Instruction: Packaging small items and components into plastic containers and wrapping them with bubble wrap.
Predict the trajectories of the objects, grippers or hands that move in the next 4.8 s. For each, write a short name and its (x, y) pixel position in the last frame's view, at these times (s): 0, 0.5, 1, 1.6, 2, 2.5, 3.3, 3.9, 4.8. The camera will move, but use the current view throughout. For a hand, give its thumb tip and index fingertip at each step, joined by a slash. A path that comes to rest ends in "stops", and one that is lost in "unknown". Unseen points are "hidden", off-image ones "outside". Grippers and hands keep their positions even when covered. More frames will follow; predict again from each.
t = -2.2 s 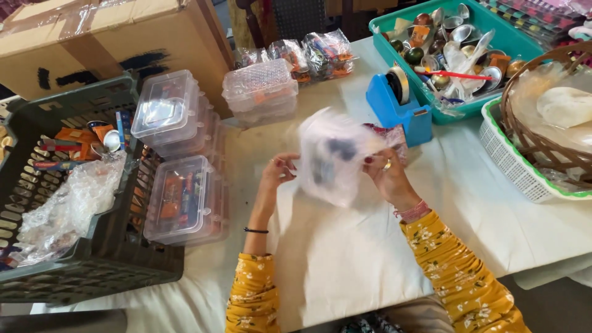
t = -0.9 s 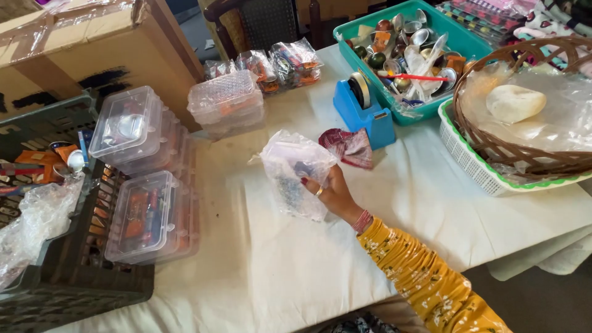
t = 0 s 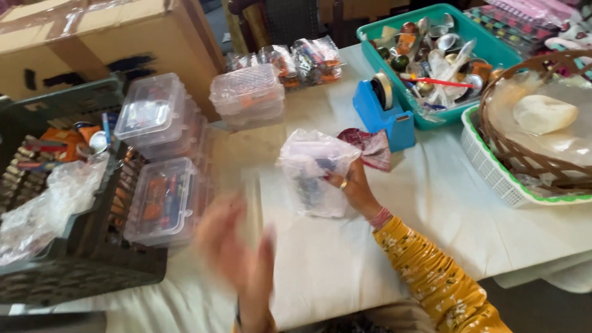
bubble-wrapped plastic box: (315, 174) (320, 166) (316, 163) (318, 176) (323, 174) (322, 173) (318, 170) (302, 177) (303, 177)
left hand: (288, 213)/(244, 183) (310, 147)/(304, 135) (307, 145)/(300, 119) (277, 143)/(279, 138) outside/(309, 323) outside/(295, 316) (302, 146)/(300, 146) (291, 139)/(292, 140) (291, 145)/(286, 146)
right hand: (327, 177)/(328, 153) (325, 133)/(318, 126) (330, 124)/(333, 119) (323, 131)/(327, 131) (333, 128)/(333, 128) (332, 129)/(333, 128) (327, 131)/(333, 122) (311, 153)/(316, 135) (329, 154)/(323, 145)

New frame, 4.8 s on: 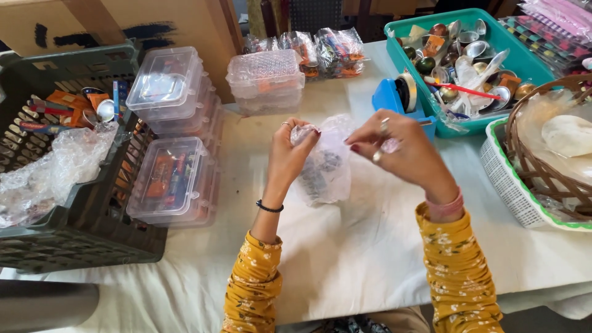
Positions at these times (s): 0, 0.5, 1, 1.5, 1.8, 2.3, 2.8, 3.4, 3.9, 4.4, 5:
left hand: (315, 131)/(309, 132) (317, 131)/(311, 134) (313, 132)/(308, 133) (320, 133)/(315, 130) (311, 133)/(298, 124) (344, 145)/(334, 139) (334, 144)/(291, 103) (321, 131)/(321, 121) (320, 138)/(324, 121) (323, 144)/(321, 110) (308, 140)/(314, 131)
right hand: (358, 144)/(353, 134) (351, 146)/(348, 143) (327, 151)/(330, 129) (339, 136)/(340, 122) (336, 134)/(329, 131) (345, 126)/(339, 125) (341, 135)/(345, 123) (346, 131)/(349, 126) (336, 136)/(341, 129) (338, 136)/(344, 132) (332, 147)/(333, 145)

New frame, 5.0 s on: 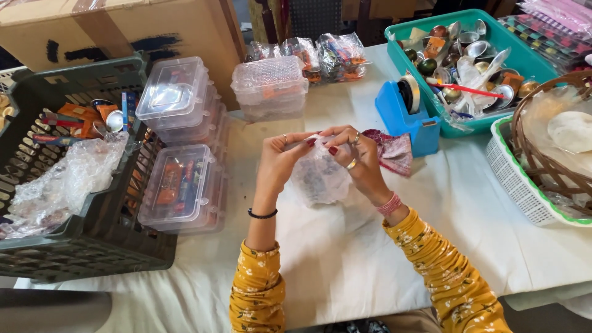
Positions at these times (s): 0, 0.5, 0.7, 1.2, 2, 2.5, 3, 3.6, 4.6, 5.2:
bubble-wrapped plastic box: (322, 172) (324, 173) (324, 171) (322, 174) (324, 167) (324, 169) (321, 169) (326, 167) (326, 166) (332, 161)
piece of clear tape: hidden hidden hidden hidden hidden hidden (427, 126) (349, 157) (323, 158) (337, 165)
left hand: (308, 144)/(314, 135) (318, 143)/(312, 132) (315, 156)/(322, 129) (314, 163)/(320, 143) (305, 164)/(317, 150) (311, 168)/(320, 153) (309, 167)/(316, 152) (318, 167)/(319, 155) (322, 167)/(313, 156) (327, 169)/(340, 152)
right hand: (331, 151)/(333, 149) (329, 149)/(326, 137) (329, 146)/(327, 138) (331, 167)/(325, 151) (454, 109)/(455, 107) (431, 112)/(428, 113) (438, 132)/(433, 132) (357, 151)/(355, 154) (331, 157)/(339, 162) (347, 166)/(341, 165)

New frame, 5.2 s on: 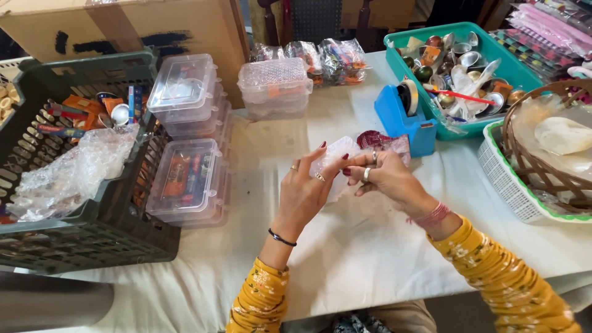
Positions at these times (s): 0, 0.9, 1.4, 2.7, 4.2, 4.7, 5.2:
bubble-wrapped plastic box: (337, 165) (332, 161) (334, 159) (353, 119) (317, 89) stops
tall stack of clear boxes: (194, 117) (194, 117) (194, 117) (194, 117) (194, 117) (194, 117) (212, 128)
left hand: (332, 171)/(346, 156) (318, 165)/(326, 149) (321, 168)/(308, 143) (335, 185)/(329, 171) (342, 198)/(338, 185) (348, 199)/(346, 193) (345, 199)/(343, 201)
right hand: (351, 170)/(344, 168) (339, 169)/(334, 148) (333, 185)/(352, 157) (393, 114)/(387, 115) (295, 94)/(306, 72) (269, 138)/(263, 129) (247, 113)/(237, 118)

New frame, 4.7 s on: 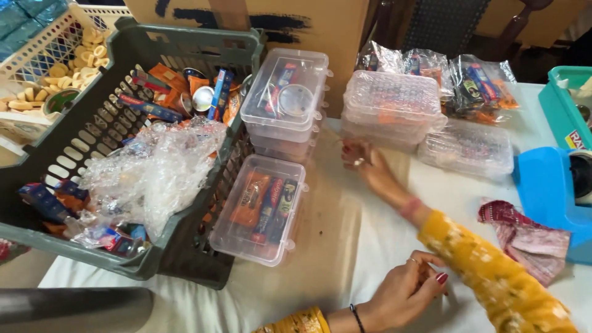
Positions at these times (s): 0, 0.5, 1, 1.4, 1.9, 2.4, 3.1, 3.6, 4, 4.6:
stack of bubble-wrapped boxes: (392, 108) (392, 108) (392, 108) (392, 108) (392, 108) (392, 108) (383, 111) (378, 134) (352, 124) (321, 114)
tall stack of clear boxes: (287, 135) (296, 139) (287, 156) (293, 164) (269, 196) (274, 205) stops
clear box with toothpaste and round tin: (286, 90) (286, 90) (291, 112) (297, 117) (266, 154) (264, 174) stops
left hand: (442, 279)/(437, 266) (438, 278)/(432, 276) (459, 303)/(450, 298) (470, 312)/(455, 302) (468, 328)/(453, 312) outside/(454, 320) (440, 324)/(460, 316) (438, 322)/(463, 315) (450, 332)/(452, 314) (449, 332)/(437, 319)
right hand: (351, 159)/(347, 144) (332, 120)/(318, 120) (324, 149)/(309, 148) (335, 125)/(325, 111) (311, 151)/(303, 132) (316, 159)/(315, 138) (413, 101)/(406, 102) (404, 123)/(400, 117) (376, 112)/(383, 103) (366, 94)/(371, 88)

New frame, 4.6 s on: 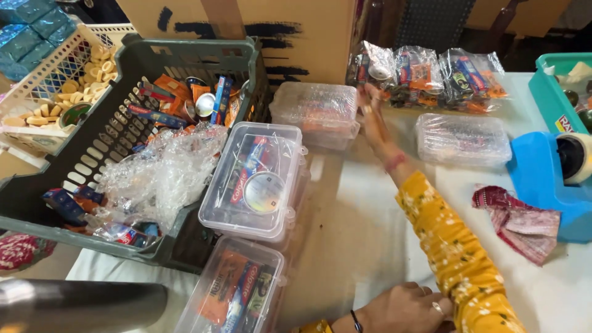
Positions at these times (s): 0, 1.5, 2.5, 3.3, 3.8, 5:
bubble-wrapped plastic box: (462, 140) (441, 132) (488, 181) stops
stack of bubble-wrapped boxes: (315, 115) (320, 104) stops
clear box with toothpaste and round tin: (252, 179) (252, 179) (252, 179) (266, 166) (433, 225) (433, 219)
loose bubble wrap sheet: (162, 179) (162, 179) (162, 179) (162, 179) (162, 179) (335, 129)
left hand: (446, 325)/(433, 313) (443, 321)/(446, 312) unknown
right hand: (360, 94)/(365, 88) (429, 157)/(448, 124) (418, 211)/(421, 197) (419, 216)/(422, 202) (404, 249)/(421, 231) (417, 254)/(429, 211)

